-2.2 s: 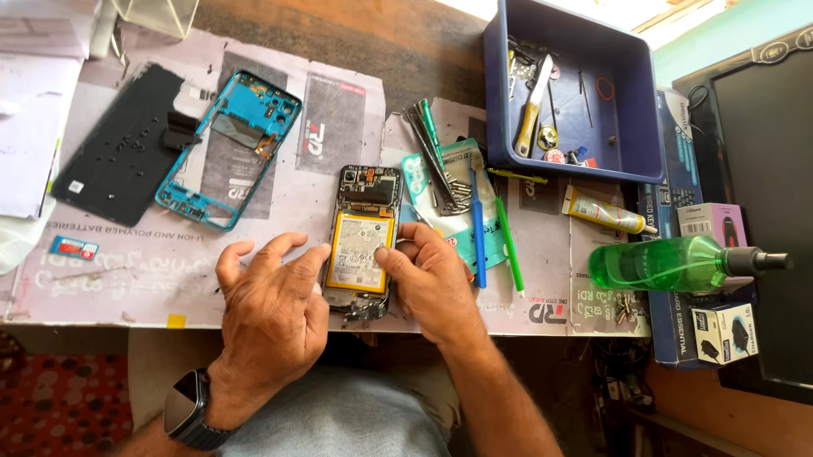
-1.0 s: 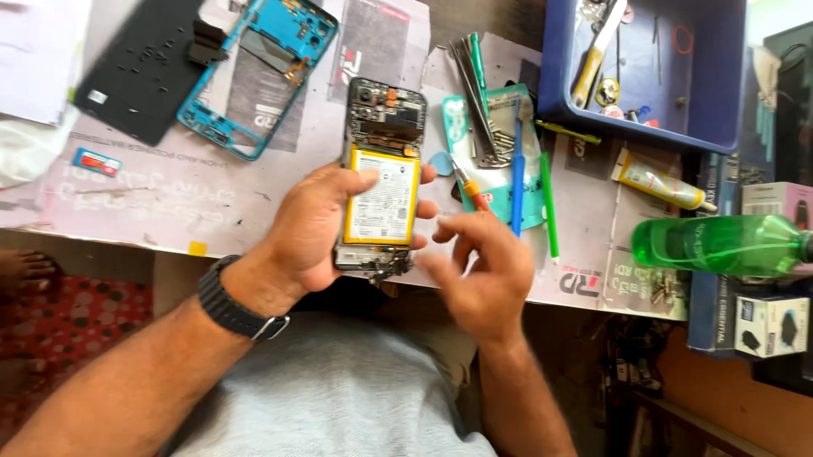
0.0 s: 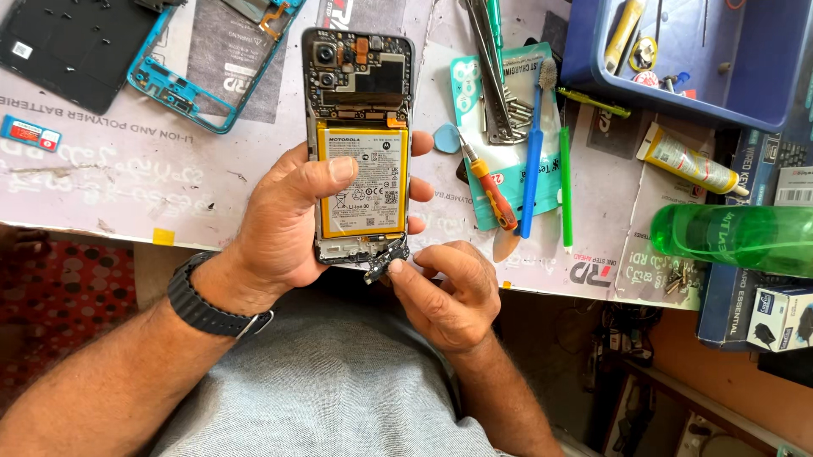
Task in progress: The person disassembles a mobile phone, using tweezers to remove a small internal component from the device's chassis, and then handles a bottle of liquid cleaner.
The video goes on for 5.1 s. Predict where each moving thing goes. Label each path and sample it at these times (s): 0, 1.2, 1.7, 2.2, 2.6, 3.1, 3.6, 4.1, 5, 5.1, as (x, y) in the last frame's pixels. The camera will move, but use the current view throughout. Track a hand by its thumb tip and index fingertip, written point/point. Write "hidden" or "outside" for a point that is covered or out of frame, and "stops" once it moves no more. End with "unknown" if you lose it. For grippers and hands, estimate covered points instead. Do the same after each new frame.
opened phone with yellow-edged battery: (361, 147) (354, 144) (354, 140) (354, 141) (354, 145) (348, 148) stops
left hand: (343, 163)/(402, 128) (336, 167)/(398, 124) (338, 168)/(399, 122) (344, 163)/(396, 121) (336, 164)/(395, 117) (329, 166)/(390, 117) (327, 169)/(382, 116) (336, 161)/(390, 116) stops
right hand: (391, 266)/(395, 263) (393, 259)/(398, 258) (395, 260)/(399, 261) (395, 254)/(404, 254) (402, 261)/(407, 257) (415, 259)/(426, 257) (665, 147)/(668, 140) (454, 258)/(480, 239) (613, 196)/(626, 136) (664, 147)/(629, 129)

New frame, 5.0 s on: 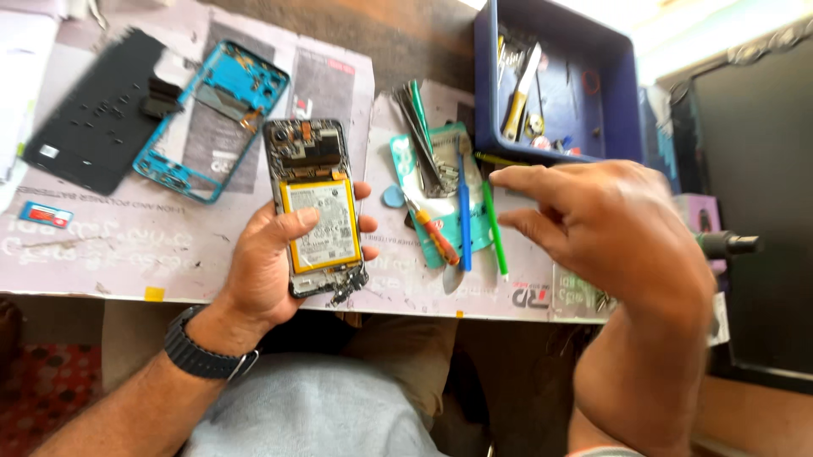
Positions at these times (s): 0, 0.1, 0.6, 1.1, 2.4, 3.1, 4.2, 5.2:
small black circuit board: (348, 287) (348, 285) (346, 285) (355, 286) (361, 284) (368, 286) (361, 284) (372, 277)
left hand: (307, 214)/(345, 178) (311, 212)/(347, 180) (306, 215)/(339, 179) (315, 208)/(349, 179) (318, 213)/(353, 181) (303, 208)/(355, 177) (297, 205)/(354, 178) (291, 207)/(349, 172)
right hand: (503, 214)/(501, 174) (532, 181)/(513, 173) (551, 184)/(529, 163) (349, 297)/(382, 270) (369, 289)/(375, 276) (373, 286)/(382, 272) (366, 286)/(370, 277) (381, 277)/(385, 267)

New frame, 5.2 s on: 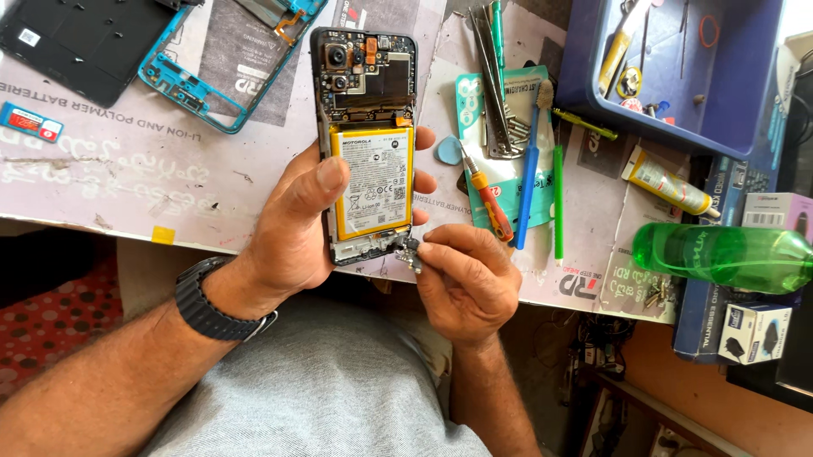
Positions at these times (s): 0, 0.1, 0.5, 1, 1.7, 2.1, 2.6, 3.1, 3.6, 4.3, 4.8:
opened phone with yellow-edged battery: (366, 147) (364, 144) (362, 143) (366, 141) (371, 148) (369, 150) (371, 148) (372, 151) (377, 159) stops
small black circuit board: (409, 254) (407, 254) (397, 257) (400, 256) (421, 240) (422, 239) (426, 249) (426, 254) (428, 267) (420, 265) (433, 266)
left hand: (329, 164)/(404, 120) (323, 167)/(404, 120) (310, 172)/(403, 117) (316, 168)/(404, 118) (328, 167)/(404, 122) (328, 167)/(403, 122) (330, 164)/(408, 125) (331, 157)/(405, 124) stops
right hand: (419, 253)/(428, 245) (417, 256)/(427, 247) (404, 262)/(411, 255) (406, 260)/(414, 253) (431, 247)/(449, 240) (431, 253)/(459, 220) (430, 254)/(451, 232) (435, 259)/(443, 251) (428, 263)/(443, 257) (414, 261)/(435, 250) (429, 267)/(452, 256)

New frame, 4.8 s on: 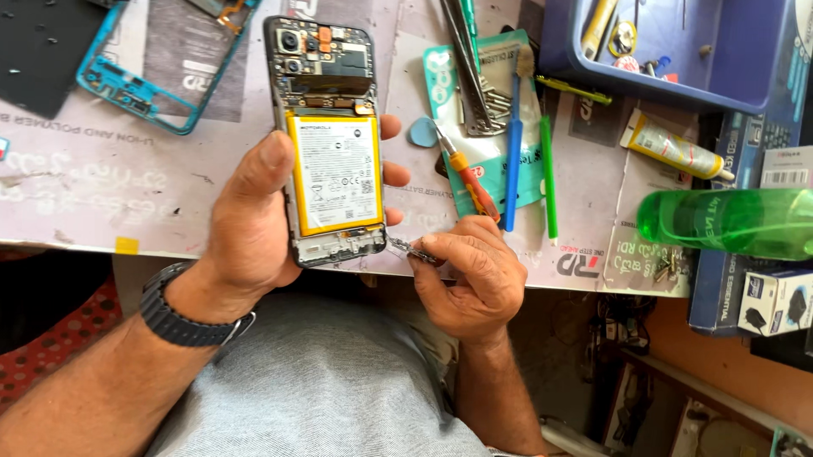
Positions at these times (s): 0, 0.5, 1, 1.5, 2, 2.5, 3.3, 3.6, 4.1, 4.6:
small black circuit board: (414, 251) (404, 250) (408, 245) (411, 236) (407, 235) (408, 235) (407, 238) (408, 240) (405, 243) (397, 247)
left hand: (264, 140)/(367, 104) (259, 146)/(363, 106) (267, 146)/(365, 105) (273, 143)/(363, 98) (267, 143)/(361, 101) (268, 140)/(357, 98) (267, 142)/(354, 98) (263, 139)/(357, 101) (261, 141)/(360, 98) (272, 154)/(357, 97)
right hand: (412, 252)/(430, 240) (423, 253)/(430, 245) (417, 250)/(441, 239) (429, 246)/(448, 223) (435, 240)/(435, 223) (435, 238)/(434, 222) (432, 245)/(434, 223) (428, 247)/(432, 226) (420, 252)/(433, 239) (411, 256)/(426, 251)

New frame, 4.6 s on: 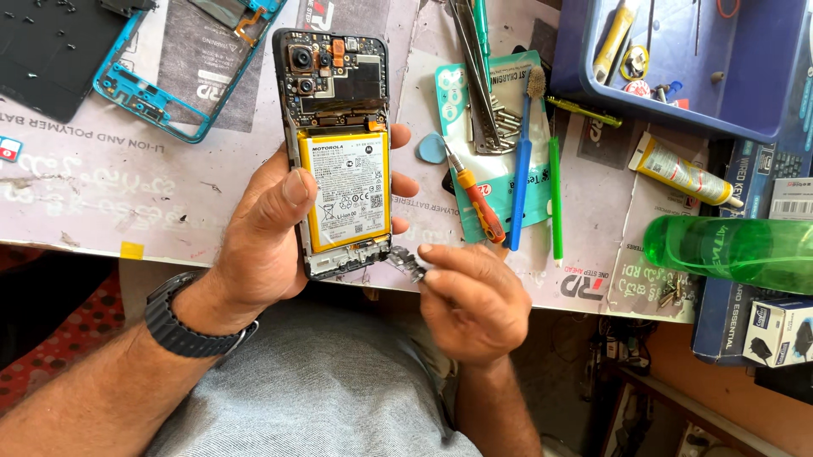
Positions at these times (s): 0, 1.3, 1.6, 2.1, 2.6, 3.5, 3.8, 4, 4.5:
small black circuit board: (406, 264) (403, 251) (398, 258) (396, 255) (395, 257) (389, 262) (396, 265) stops
left hand: (292, 178)/(375, 117) (312, 176)/(380, 105) (302, 176)/(379, 109) (303, 183)/(377, 107) (300, 187)/(373, 108) stops
right hand: (420, 273)/(436, 270) (385, 293)/(410, 287) (377, 285)/(421, 259) (376, 280)/(419, 249) (374, 284)/(413, 251) (389, 278)/(393, 267) (393, 278)/(401, 272) (398, 278)/(407, 275) (399, 274)/(408, 273)

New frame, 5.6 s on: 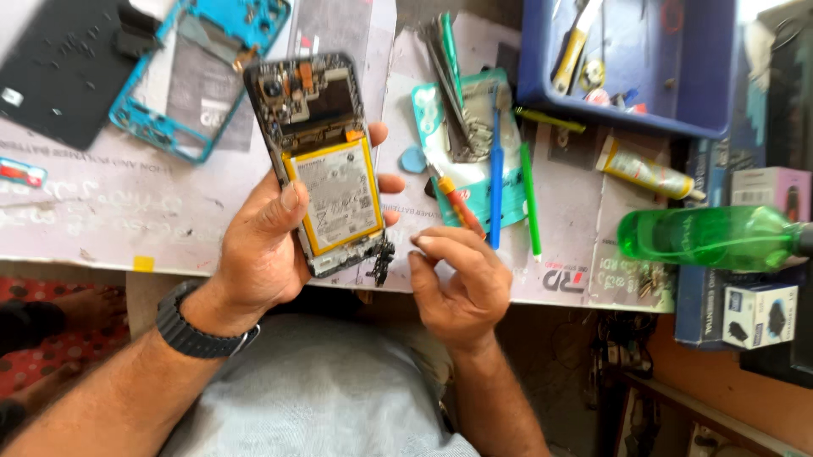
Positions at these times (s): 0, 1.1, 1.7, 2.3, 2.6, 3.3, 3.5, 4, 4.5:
opened phone with yellow-edged battery: (320, 166) (311, 182) (307, 182) (308, 176) (307, 176) (301, 161) (300, 157) (303, 155) (305, 151)
small black circuit board: (382, 261) (359, 286) (355, 287) (361, 280) (369, 273) (374, 268) (375, 268) (377, 269) (373, 263)
left hand: (289, 193)/(352, 126) (272, 177)/(347, 140) (268, 177)/(344, 139) (265, 177)/(344, 132) (266, 181)/(341, 131) (271, 178)/(337, 127) (273, 185)/(336, 133) (276, 185)/(337, 128) (285, 181)/(341, 127)
right hand: (417, 250)/(431, 241) (414, 250)/(426, 242) (407, 247)/(418, 239) (389, 276)/(404, 245) (348, 306)/(390, 247) (354, 295)/(385, 243) (354, 295)/(385, 244) (359, 294)/(388, 243) (347, 292)/(387, 242)

